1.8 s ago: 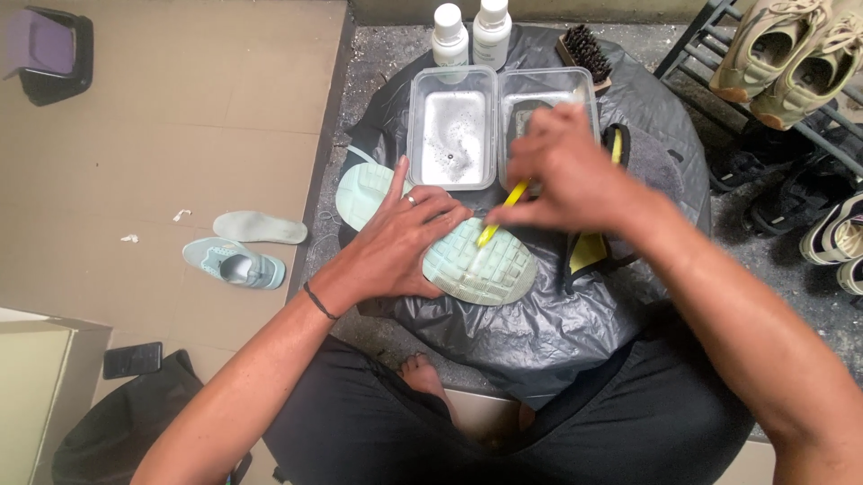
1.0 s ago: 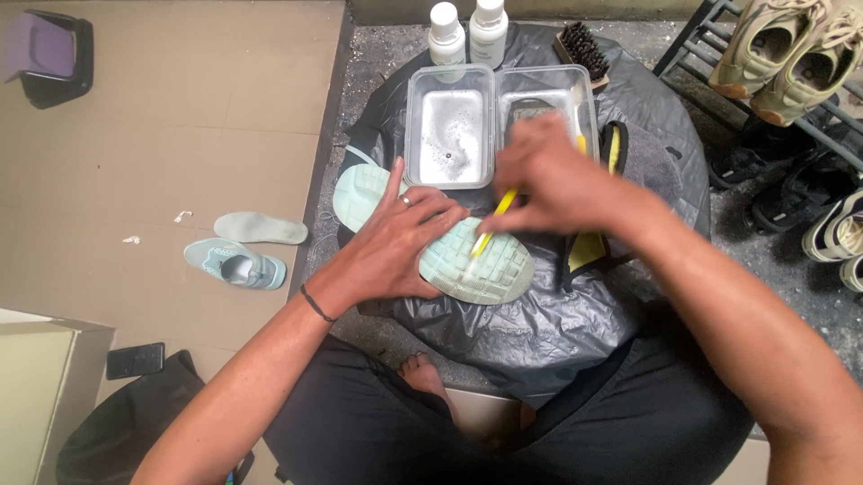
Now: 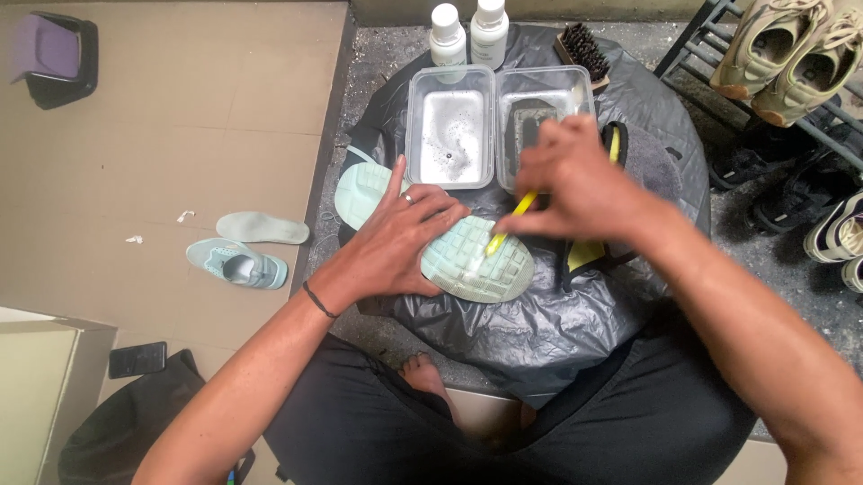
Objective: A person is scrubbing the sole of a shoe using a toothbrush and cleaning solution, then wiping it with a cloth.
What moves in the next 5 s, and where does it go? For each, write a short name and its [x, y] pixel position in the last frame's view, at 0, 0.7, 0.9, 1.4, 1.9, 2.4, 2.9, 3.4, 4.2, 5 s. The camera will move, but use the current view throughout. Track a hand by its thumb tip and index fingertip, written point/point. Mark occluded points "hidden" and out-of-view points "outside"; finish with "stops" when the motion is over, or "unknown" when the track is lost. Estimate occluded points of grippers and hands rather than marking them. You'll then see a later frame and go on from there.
yellow toothbrush: [530, 197] [510, 222] [524, 202] [535, 182] [507, 228] [529, 196] [535, 189] [515, 234] [531, 216] [549, 185]
right hand: [497, 233]/[534, 209] [476, 257]/[513, 236] [488, 242]/[524, 216] [505, 216]/[542, 198] [473, 262]/[509, 244] [493, 232]/[530, 209] [502, 222]/[536, 204] [489, 268]/[523, 249] [495, 255]/[534, 235] [518, 222]/[558, 195]

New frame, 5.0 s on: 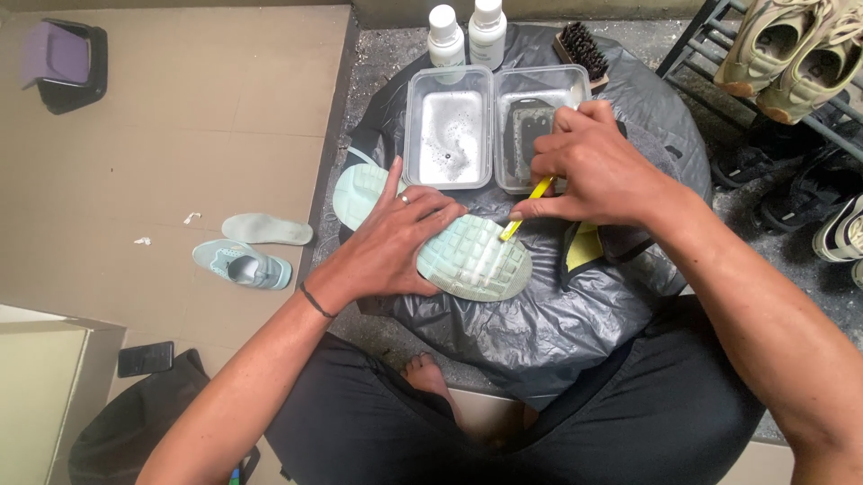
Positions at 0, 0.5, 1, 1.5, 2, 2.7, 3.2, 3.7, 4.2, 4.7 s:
yellow toothbrush: [546, 183] [541, 209] [542, 213] [558, 192] [551, 200] [557, 190] [539, 216] [539, 216] [559, 186] [517, 226]
right hand: [514, 221]/[556, 193] [510, 255]/[535, 228] [509, 261]/[538, 235] [521, 233]/[550, 209] [515, 249]/[542, 218] [521, 233]/[553, 209] [500, 263]/[526, 239] [503, 268]/[529, 242] [520, 233]/[550, 207] [481, 277]/[501, 248]

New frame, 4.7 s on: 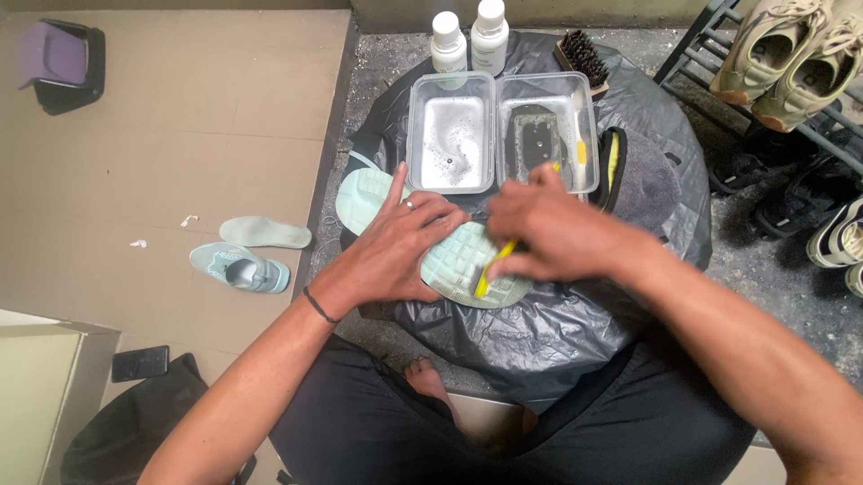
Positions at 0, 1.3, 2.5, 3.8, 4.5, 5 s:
yellow toothbrush: [519, 232] [533, 214] [536, 191] [504, 202] [527, 171] [490, 219]
right hand: [483, 282]/[503, 253] [495, 260]/[522, 236] [499, 238]/[534, 213] [469, 254]/[499, 230] [486, 214]/[519, 190] [455, 270]/[481, 248]

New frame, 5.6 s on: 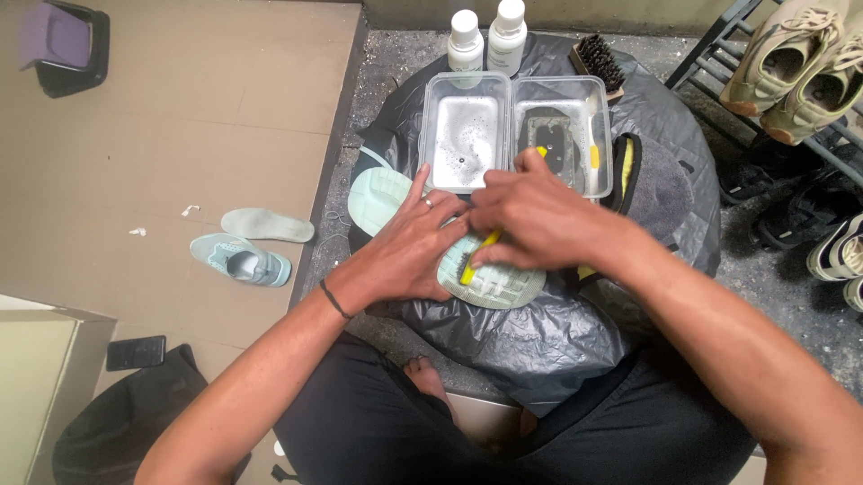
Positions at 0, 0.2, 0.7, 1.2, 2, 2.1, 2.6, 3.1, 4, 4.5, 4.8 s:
yellow toothbrush: [503, 221] [534, 184] [535, 183] [505, 221] [535, 176] [509, 214] [540, 179] [524, 221] [522, 226] [547, 201] [546, 200]
right hand: [471, 269]/[498, 249] [494, 237]/[528, 210] [496, 230]/[526, 206] [470, 270]/[501, 248] [492, 217]/[518, 203] [468, 263]/[494, 249] [493, 212]/[528, 202] [471, 248]/[501, 252] [473, 248]/[501, 253] [494, 227]/[524, 228] [494, 224]/[525, 226]

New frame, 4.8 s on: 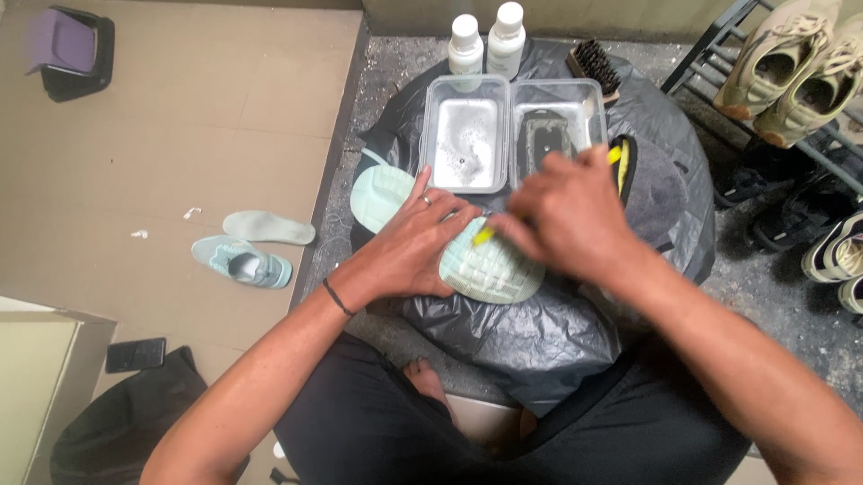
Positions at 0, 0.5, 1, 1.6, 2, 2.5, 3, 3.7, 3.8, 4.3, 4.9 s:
yellow toothbrush: [546, 199] [541, 197] [574, 128] [518, 152] [518, 157] [510, 159] stops
grey and yellow cloth: [647, 206] [647, 206] [647, 206] [647, 206] [647, 206] [647, 206] [642, 221] [526, 292] [508, 275] [487, 251] [501, 275]
left hand: [453, 288]/[478, 216] [452, 288]/[477, 215] [449, 296]/[473, 206] [467, 248]/[457, 189] [454, 221]/[450, 176] [463, 224]/[468, 186] [471, 220]/[479, 187] [456, 316]/[470, 208] [444, 309]/[469, 211] [445, 284]/[472, 213] [444, 280]/[468, 216]
right hand: [496, 221]/[526, 224] [490, 221]/[517, 221] [548, 135]/[556, 123] [498, 162]/[494, 154] [499, 162]/[496, 156] [549, 171]/[550, 168] [653, 180]/[663, 177] [507, 246]/[502, 230] [491, 239]/[489, 229] [489, 270]/[460, 250] [499, 302]/[489, 292]

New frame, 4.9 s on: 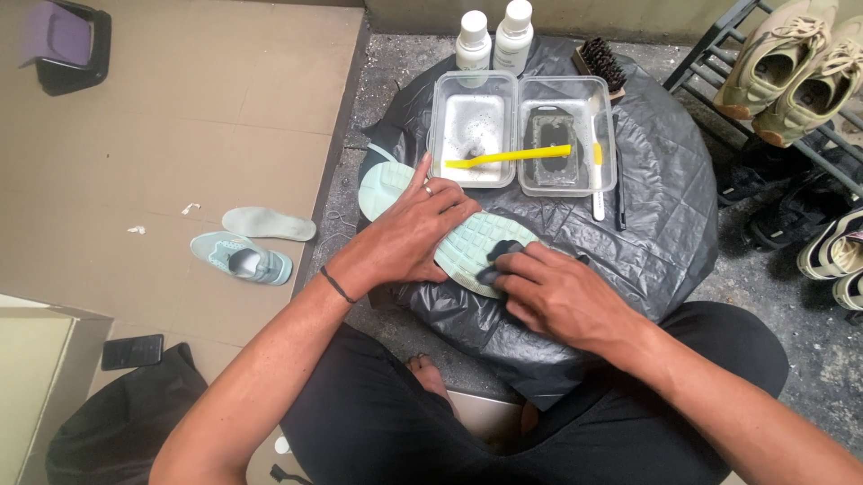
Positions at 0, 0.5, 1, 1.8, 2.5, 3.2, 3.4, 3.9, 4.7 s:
grey and yellow cloth: [510, 269] [509, 259] [533, 281] [540, 279] [540, 293] [521, 316] [538, 310] [565, 292] [586, 297]
left hand: [450, 276]/[474, 211] [446, 273]/[476, 207] [451, 272]/[476, 206] [452, 268]/[477, 205] [449, 274]/[477, 209] [450, 274]/[478, 211] [448, 275]/[477, 211] [451, 275]/[478, 212] [535, 291]/[540, 188]
right hand: [506, 297]/[496, 287] [491, 267]/[481, 253] [514, 242]/[507, 233] [532, 234]/[530, 228] [531, 243]/[535, 242] [491, 290]/[472, 285] [513, 289]/[505, 285] [505, 277]/[506, 272] [553, 241]/[552, 207]

